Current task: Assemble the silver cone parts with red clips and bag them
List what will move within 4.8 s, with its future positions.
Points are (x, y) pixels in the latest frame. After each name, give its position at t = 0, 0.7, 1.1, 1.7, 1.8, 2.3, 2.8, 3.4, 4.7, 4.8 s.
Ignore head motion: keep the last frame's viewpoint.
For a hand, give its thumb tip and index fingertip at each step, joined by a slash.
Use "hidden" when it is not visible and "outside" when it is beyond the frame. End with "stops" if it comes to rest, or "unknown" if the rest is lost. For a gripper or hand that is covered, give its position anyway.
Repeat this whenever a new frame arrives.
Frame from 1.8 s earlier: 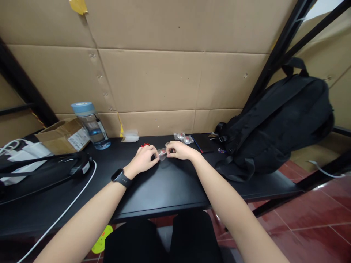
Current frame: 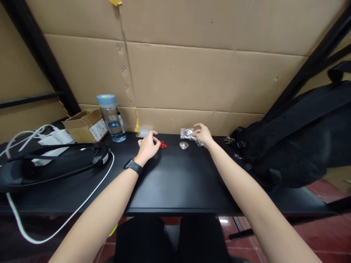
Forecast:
silver cone part: (184, 145) (183, 145) (188, 141) (174, 145) (174, 145) (173, 143) (175, 144) (173, 153) (178, 161) (178, 161)
silver cone part: hidden hidden (183, 146) hidden hidden hidden hidden hidden (184, 140) (181, 139)
red clip: hidden (164, 146) (167, 144) (170, 145) (169, 145) (171, 143) (174, 143) (176, 151) (178, 160) (178, 160)
left hand: (159, 143)/(158, 136) (165, 148)/(165, 147) (167, 145)/(167, 147) (172, 144)/(173, 146) (172, 144)/(173, 146) (170, 144)/(172, 145) (171, 144)/(172, 145) (173, 152)/(174, 147) (168, 147)/(167, 150) (171, 146)/(171, 148)

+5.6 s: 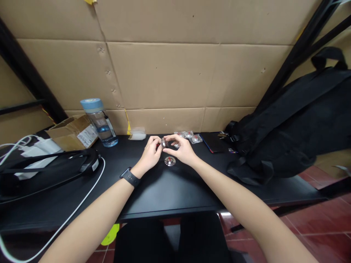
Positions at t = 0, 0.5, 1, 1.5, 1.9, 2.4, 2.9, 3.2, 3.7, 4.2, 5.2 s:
silver cone part: (170, 161) (170, 161) (170, 161) (170, 162) (169, 150) (168, 148) (168, 149) (173, 144) (176, 142) (178, 138) (181, 146)
silver cone part: (163, 143) (164, 143) (165, 146) (165, 147) (163, 148) (166, 148) (166, 149) (171, 144) (174, 141) (177, 138) (179, 146)
red clip: (170, 160) (170, 160) (170, 160) (170, 159) (171, 150) (170, 148) (170, 148) (175, 145) hidden hidden (183, 146)
red clip: (162, 143) (163, 144) (167, 146) (162, 146) (162, 148) (164, 147) (164, 149) (168, 145) (171, 143) (174, 140) (177, 151)
small clear plastic bag: hidden hidden hidden hidden hidden hidden hidden hidden (135, 136) (135, 133) (180, 167)
left hand: (162, 145)/(164, 146) (162, 145)/(164, 144) (164, 143)/(165, 141) (162, 146)/(163, 147) (161, 148)/(161, 148) (165, 148)/(164, 148) (166, 150)/(166, 149) (146, 143)/(149, 142) (138, 145)/(142, 142) (137, 140)/(140, 135) (166, 178)/(175, 173)
right hand: (164, 151)/(165, 141) (164, 146)/(167, 143) (168, 143)/(169, 149) (169, 156)/(169, 155) (171, 149)/(171, 151) (167, 146)/(168, 144) (167, 151)/(167, 143) (172, 146)/(171, 139) (174, 144)/(175, 137) (177, 142)/(176, 135) (181, 151)/(173, 143)

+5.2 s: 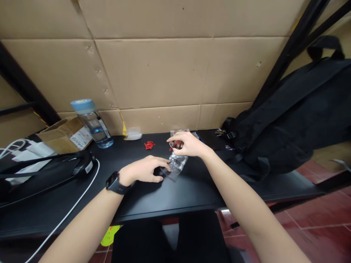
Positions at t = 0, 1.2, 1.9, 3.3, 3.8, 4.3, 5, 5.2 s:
silver cone part: (174, 145) (168, 157) (166, 153) (165, 151) (180, 148) (184, 138) hidden hidden
silver cone part: (173, 145) (167, 157) (165, 153) (165, 151) (179, 148) (183, 138) hidden hidden
small clear plastic bag: (175, 166) (162, 155) (166, 157) (163, 151) (179, 148) (184, 138) stops
silver cone part: hidden hidden hidden hidden (174, 142) (174, 142) (168, 149) (168, 149)
left hand: (161, 178)/(170, 172) (162, 178)/(172, 167) (153, 165)/(162, 163) (159, 154)/(161, 147) (158, 153)/(159, 147) (153, 150)/(155, 149) (148, 149)/(150, 147) (149, 149)/(150, 150)
right hand: (175, 150)/(167, 143) (171, 161)/(174, 156) (166, 158)/(166, 153) (168, 153)/(163, 145) (185, 148)/(179, 142) (188, 135)/(188, 133) (168, 152)/(166, 151) (168, 152)/(165, 149)

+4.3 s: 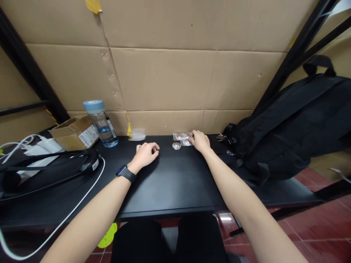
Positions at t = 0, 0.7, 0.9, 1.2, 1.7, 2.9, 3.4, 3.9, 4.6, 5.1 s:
silver cone part: (177, 145) (171, 151) (171, 151) (172, 149) (171, 149) (167, 145) stops
red clip: hidden hidden (153, 151) (152, 151) (153, 150) (165, 145) stops
left hand: (156, 152)/(158, 151) (152, 150)/(154, 149) (153, 151)/(153, 151) (151, 152)/(151, 151) (152, 150)/(152, 152) (164, 146)/(164, 144) (167, 147)/(162, 142) (167, 148)/(165, 143) (165, 149)/(166, 144) (167, 147)/(160, 141)
right hand: (191, 139)/(190, 137) (171, 154)/(169, 153) (171, 154)/(168, 151) (172, 152)/(170, 148) (171, 152)/(170, 149) (171, 152)/(170, 138) (170, 152)/(170, 139) (169, 152)/(170, 140) (169, 150)/(171, 139) (168, 154)/(170, 140)

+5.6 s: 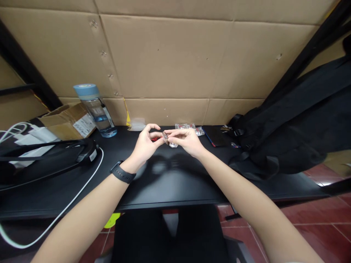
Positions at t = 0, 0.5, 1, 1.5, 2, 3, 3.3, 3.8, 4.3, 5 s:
silver cone part: (166, 138) (165, 137) (167, 135) (164, 137) (165, 148) stops
silver cone part: (173, 145) (173, 145) (173, 145) (173, 145) (173, 143) (173, 137) (172, 134) (166, 135) stops
red clip: (165, 137) (165, 136) (168, 135) (171, 136) (165, 146) (165, 150) stops
red clip: hidden hidden hidden hidden hidden (153, 141) (161, 136) (164, 135) stops
left hand: (169, 138)/(159, 130) (169, 138)/(161, 130) (166, 135)/(164, 129) (168, 142)/(167, 135) (163, 146)/(165, 147) (154, 142)/(152, 144) (161, 136)/(160, 136) (164, 136)/(164, 137) stops
right hand: (169, 142)/(169, 139) (169, 137)/(168, 140) (171, 136)/(170, 139) (175, 133)/(174, 136) (172, 142)/(170, 137) (173, 144)/(175, 133) (172, 141)/(175, 131) (167, 144)/(170, 134) (167, 143)/(171, 132) (167, 139)/(167, 136)

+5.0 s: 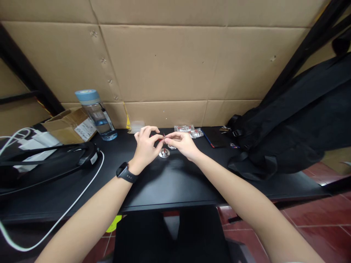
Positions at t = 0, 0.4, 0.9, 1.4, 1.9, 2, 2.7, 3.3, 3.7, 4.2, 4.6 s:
silver cone part: (164, 153) (164, 153) (164, 153) (164, 153) (163, 153) (163, 151) (165, 143) (168, 143) (171, 139) (177, 146) (176, 156)
silver cone part: (164, 139) (164, 138) (167, 140) (166, 141) (154, 139) (156, 141) (164, 143) (167, 144) (170, 140) (176, 147) (175, 157)
red clip: (164, 152) (164, 152) (164, 152) (164, 152) (164, 151) (165, 149) (167, 143) (170, 141) (173, 137) (180, 145) (178, 152)
red clip: (163, 137) (163, 137) (167, 139) (166, 139) (152, 139) (154, 140) (162, 143) (164, 145) (166, 142) hidden hidden
small clear plastic bag: hidden hidden hidden hidden hidden hidden hidden hidden (132, 131) (161, 147) (157, 156)
left hand: (163, 139)/(163, 141) (164, 139)/(164, 141) (165, 139)/(167, 139) (168, 142)/(166, 140) (151, 138)/(152, 140) (154, 140)/(154, 142) (164, 142)/(164, 144) (146, 139)/(146, 139) (135, 136)/(137, 133) (164, 159)/(162, 161) (159, 174)/(167, 164)
right hand: (165, 141)/(165, 138) (166, 144)/(165, 139) (167, 138)/(168, 141) (166, 139)/(167, 142) (165, 152)/(164, 153) (166, 148)/(165, 150) (165, 140)/(166, 138) (165, 147)/(165, 140) (168, 143)/(168, 136) (177, 156)/(172, 147) (177, 166)/(177, 157)

